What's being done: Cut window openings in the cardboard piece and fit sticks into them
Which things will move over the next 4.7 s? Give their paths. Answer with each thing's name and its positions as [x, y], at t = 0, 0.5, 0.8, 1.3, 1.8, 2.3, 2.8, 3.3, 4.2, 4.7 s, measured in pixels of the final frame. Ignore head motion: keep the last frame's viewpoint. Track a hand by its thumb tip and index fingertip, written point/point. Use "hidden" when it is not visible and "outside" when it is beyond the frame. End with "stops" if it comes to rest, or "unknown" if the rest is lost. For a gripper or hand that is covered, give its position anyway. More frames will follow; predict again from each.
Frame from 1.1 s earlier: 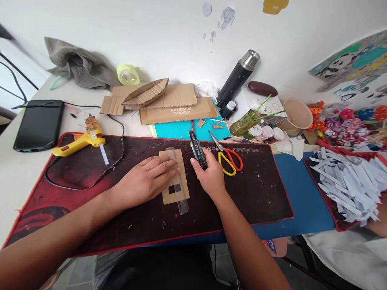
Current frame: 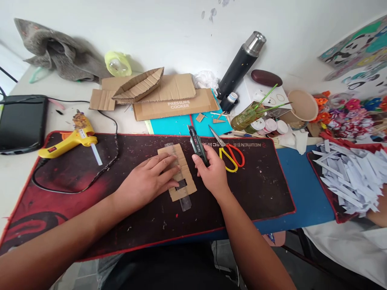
black utility knife: [198, 147] [198, 147] [198, 147] [197, 147] [198, 146] [193, 153] [193, 157] [192, 157] [192, 158] [195, 161]

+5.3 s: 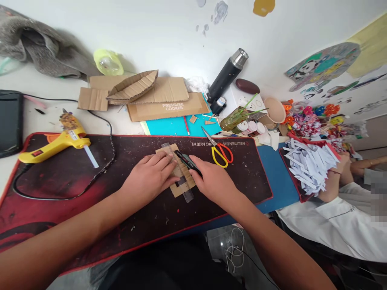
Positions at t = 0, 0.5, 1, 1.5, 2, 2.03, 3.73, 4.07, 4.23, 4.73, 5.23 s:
black utility knife: [189, 164] [188, 163] [183, 160] [181, 158] [179, 157] [180, 157] [182, 159] [178, 157] [182, 159] [186, 158] [182, 158]
right hand: [192, 170]/[189, 157] [191, 170]/[189, 157] [192, 169]/[188, 155] [193, 171]/[186, 152] [194, 174]/[187, 153] [194, 174]/[187, 154] [193, 171]/[191, 166] [191, 172]/[189, 167] [192, 169]/[190, 163] [193, 168]/[192, 157] [195, 167]/[189, 154]

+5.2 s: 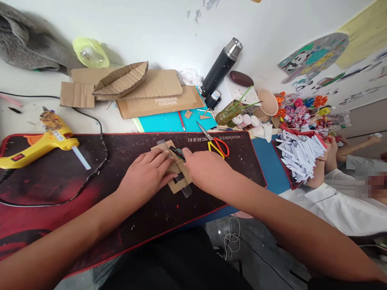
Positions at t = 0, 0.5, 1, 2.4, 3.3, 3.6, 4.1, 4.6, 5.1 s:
black utility knife: [180, 154] [176, 152] [177, 154] [179, 155] [179, 153] [178, 153] [174, 151] [175, 154] [194, 155]
right hand: [192, 163]/[186, 150] [187, 169]/[182, 155] [188, 172]/[182, 160] [191, 163]/[187, 155] [192, 164]/[187, 152] [192, 164]/[187, 153] [185, 169]/[180, 154] [188, 171]/[183, 159] [197, 163]/[193, 153]

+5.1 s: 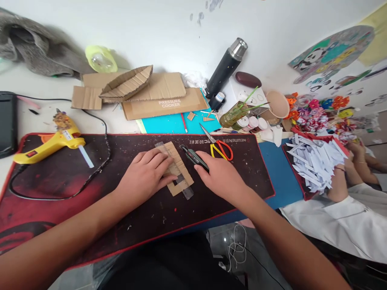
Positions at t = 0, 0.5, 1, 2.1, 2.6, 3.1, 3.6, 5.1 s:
cardboard piece with window cutouts: [173, 168] [171, 173] [167, 176] [189, 129] [176, 146] [170, 156] [171, 156] [169, 159]
clear plastic ruler: [174, 170] [169, 174] [162, 177] [140, 147] [120, 157] stops
left hand: [176, 176]/[173, 160] [171, 189]/[170, 168] [168, 191]/[158, 177] [169, 140]/[169, 129] [166, 134]/[171, 131] [170, 140]/[170, 138] [168, 143]/[169, 141] [163, 140]/[170, 143]
right hand: [197, 166]/[194, 155] [198, 154]/[196, 147] [170, 173]/[176, 167] [195, 127]/[194, 134] [181, 140]/[184, 148] [179, 146]/[177, 149] [179, 146]/[178, 150] [179, 149]/[174, 150]

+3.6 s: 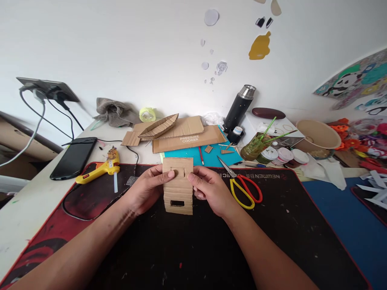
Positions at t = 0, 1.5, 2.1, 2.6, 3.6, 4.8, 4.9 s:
cardboard piece with window cutouts: [178, 186] [176, 189] [187, 195] [194, 196] [190, 194] stops
left hand: [176, 171]/[180, 171] [173, 168]/[182, 173] [178, 178]/[185, 175] [182, 182]/[186, 178] [181, 180]/[187, 176] [180, 184]/[187, 176] [179, 184]/[186, 176]
right hand: [186, 174]/[188, 180] [184, 178]/[184, 180] [191, 170]/[190, 179] stops

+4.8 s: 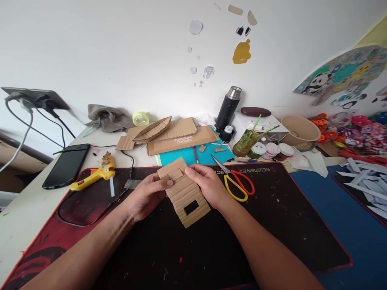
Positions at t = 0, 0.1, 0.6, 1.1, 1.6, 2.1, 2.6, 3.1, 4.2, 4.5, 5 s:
cardboard piece with window cutouts: [184, 192] [184, 191] [186, 191] [184, 190] [188, 191] [185, 193] [182, 191] [178, 195] [171, 196] [172, 199] [168, 202]
left hand: [175, 181]/[182, 175] [175, 181]/[182, 175] [176, 180]/[182, 176] [174, 180]/[181, 174] [178, 182]/[179, 179] [177, 177]/[182, 174] [177, 175]/[179, 170] [178, 177]/[178, 171] [177, 176]/[175, 171] [179, 178]/[180, 175] [177, 179]/[176, 176]
right hand: [185, 167]/[184, 177] [184, 167]/[184, 177] [185, 167]/[185, 177] [185, 168]/[183, 176] [186, 167]/[187, 177] [186, 167]/[185, 177] [182, 172]/[183, 180] [181, 176]/[185, 185] [179, 178]/[182, 187] [180, 177]/[181, 183] [179, 179]/[186, 188]

